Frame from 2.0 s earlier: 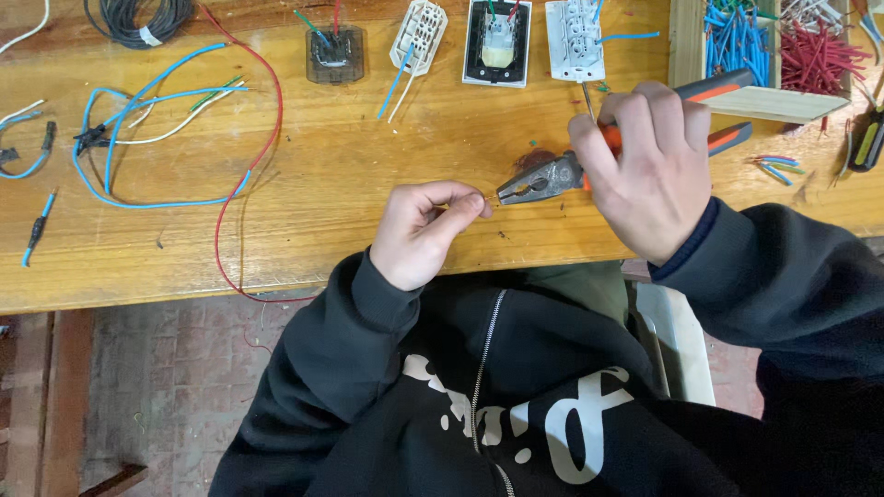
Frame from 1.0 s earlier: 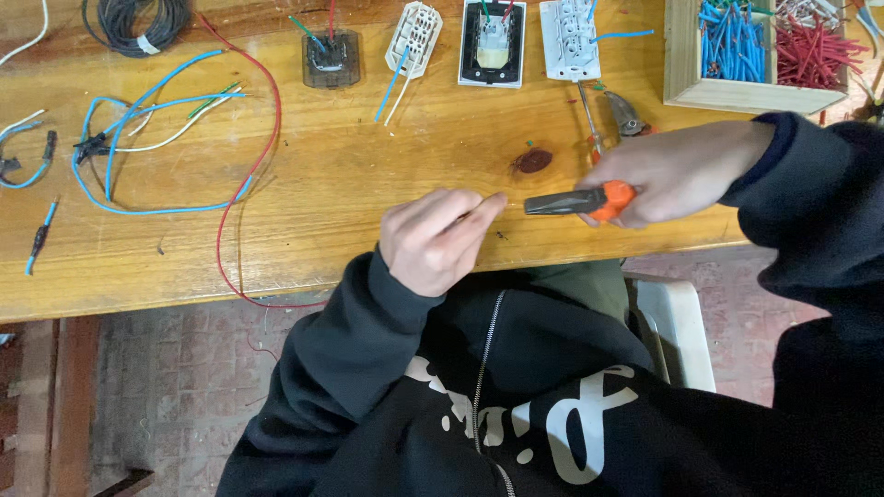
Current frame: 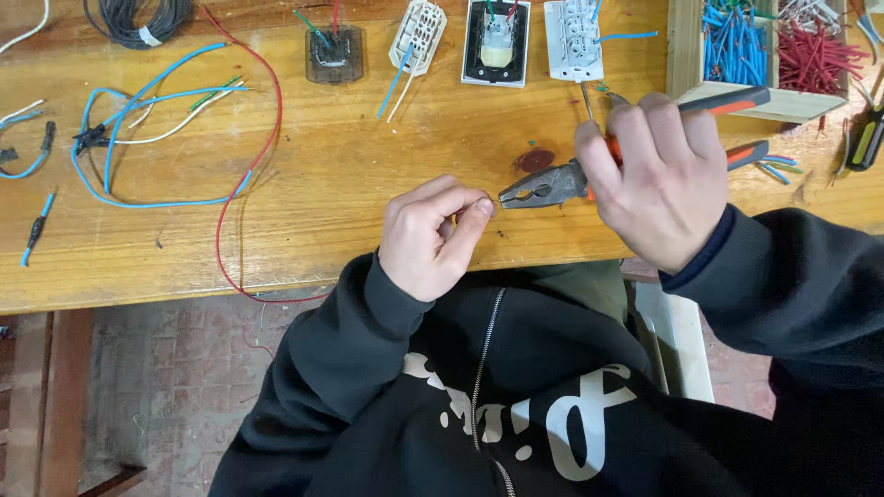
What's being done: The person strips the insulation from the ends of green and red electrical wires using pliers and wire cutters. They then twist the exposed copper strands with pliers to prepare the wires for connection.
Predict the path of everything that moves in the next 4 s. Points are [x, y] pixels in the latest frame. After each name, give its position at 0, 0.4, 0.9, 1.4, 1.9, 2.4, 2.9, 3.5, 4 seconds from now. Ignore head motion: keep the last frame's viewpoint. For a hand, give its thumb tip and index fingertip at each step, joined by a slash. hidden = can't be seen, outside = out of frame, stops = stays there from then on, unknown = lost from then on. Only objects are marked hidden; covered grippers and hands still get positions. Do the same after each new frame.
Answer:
orange and grey combination pliers: [597, 173] [593, 210] [584, 171] [582, 179] [582, 179] [592, 203] [581, 172] [582, 172] [582, 207]
left hand: [485, 202]/[488, 215] [492, 193]/[499, 196] [477, 194]/[484, 204] [473, 191]/[483, 206] [475, 194]/[483, 202] [493, 198]/[497, 195] [474, 195]/[484, 204] [474, 193]/[484, 201] [483, 194]/[492, 193]
right hand: [620, 138]/[598, 131] [606, 226]/[606, 229] [622, 162]/[578, 133] [603, 149]/[587, 148] [607, 151]/[595, 152] [602, 220]/[601, 222] [600, 144]/[582, 139] [609, 137]/[593, 143] [605, 222]/[594, 220]

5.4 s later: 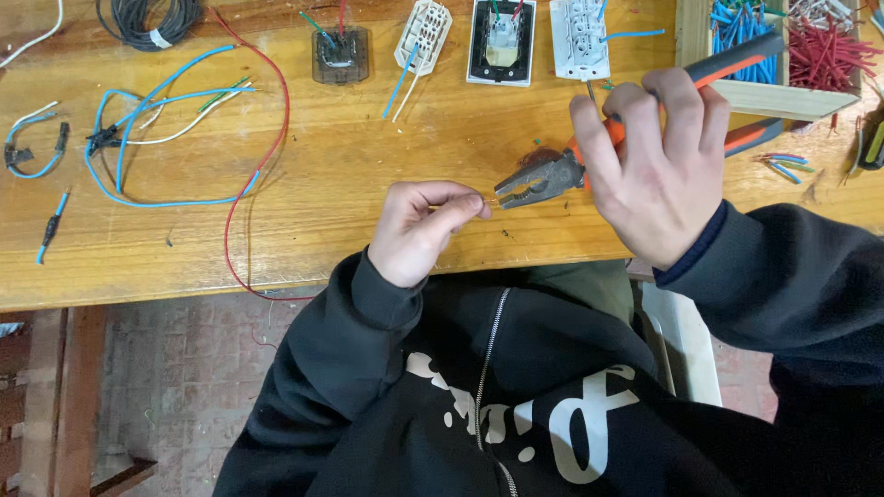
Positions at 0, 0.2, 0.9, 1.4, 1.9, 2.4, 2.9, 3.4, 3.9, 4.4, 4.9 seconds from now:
orange and grey combination pliers: [594, 157] [591, 158] [592, 170] [610, 191] [596, 161] [589, 164] [601, 189] [597, 172] [550, 173] [537, 152] [537, 152]
left hand: [481, 199]/[491, 212] [481, 201]/[491, 211] [486, 190]/[492, 184] [488, 193]/[493, 191] [484, 193]/[491, 195] [483, 193]/[486, 198] [500, 196]/[506, 190] [485, 188]/[489, 196] [479, 181]/[493, 202] [499, 193]/[507, 214] [495, 198]/[506, 200]
right hand: [618, 116]/[589, 100] [628, 128]/[592, 109] [621, 162]/[605, 147] [585, 223]/[573, 205] [609, 131]/[590, 104] [605, 140]/[595, 126] [592, 208]/[606, 208] [560, 201]/[582, 185] [535, 194]/[565, 161] [514, 187]/[510, 192] [515, 183]/[519, 186]

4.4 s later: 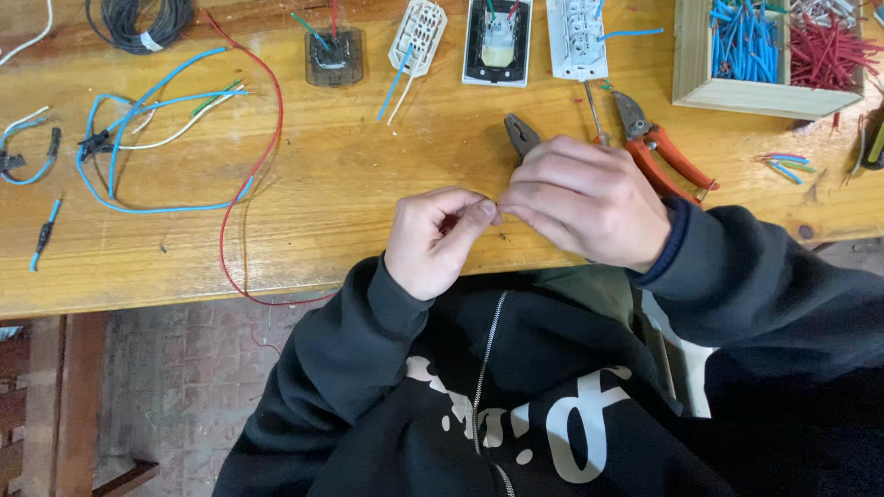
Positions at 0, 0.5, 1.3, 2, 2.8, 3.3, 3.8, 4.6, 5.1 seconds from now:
orange and grey combination pliers: [539, 160] [539, 160] [539, 160] [539, 160] [539, 160] [543, 166] [560, 150] stops
long red wire: [224, 221] [198, 223] outside outside [252, 89] stops
left hand: [492, 201]/[501, 222] [488, 206]/[500, 208] [295, 231]/[270, 210] [256, 186]/[246, 172] [388, 188]/[379, 179] [502, 218]/[491, 188] [523, 217]/[509, 192] [548, 227]/[551, 187] [520, 202]/[510, 173]
right hand: [507, 196]/[503, 201] [509, 190]/[513, 194] [422, 153]/[422, 154] [319, 180]/[326, 179] [474, 184]/[471, 168] [539, 214]/[564, 163] [531, 180]/[587, 144] [598, 193]/[625, 187] [542, 147]/[545, 134]

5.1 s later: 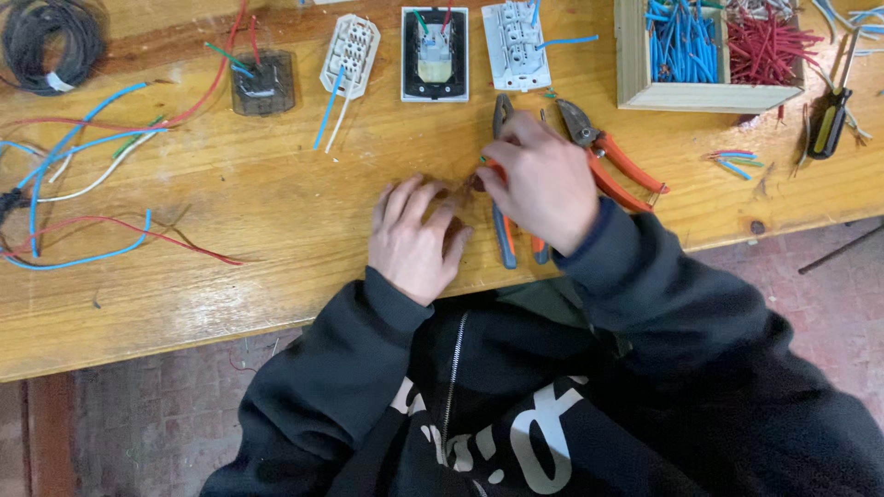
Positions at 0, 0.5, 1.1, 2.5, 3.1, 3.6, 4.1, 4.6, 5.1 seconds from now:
left hand: [471, 228]/[458, 199] [436, 202]/[440, 183] [440, 229]/[449, 233] [480, 151]/[473, 139] [519, 197]/[519, 179] [502, 165]/[497, 159] [463, 160]/[454, 152] [354, 193]/[360, 176] [334, 164]/[325, 142]
right hand: [487, 171]/[489, 157] [449, 167]/[450, 174] [460, 227]/[455, 225] outside [559, 140]/[561, 143] [549, 92]/[551, 98] [546, 108]/[545, 111] [492, 195]/[489, 195] [422, 186]/[407, 181]

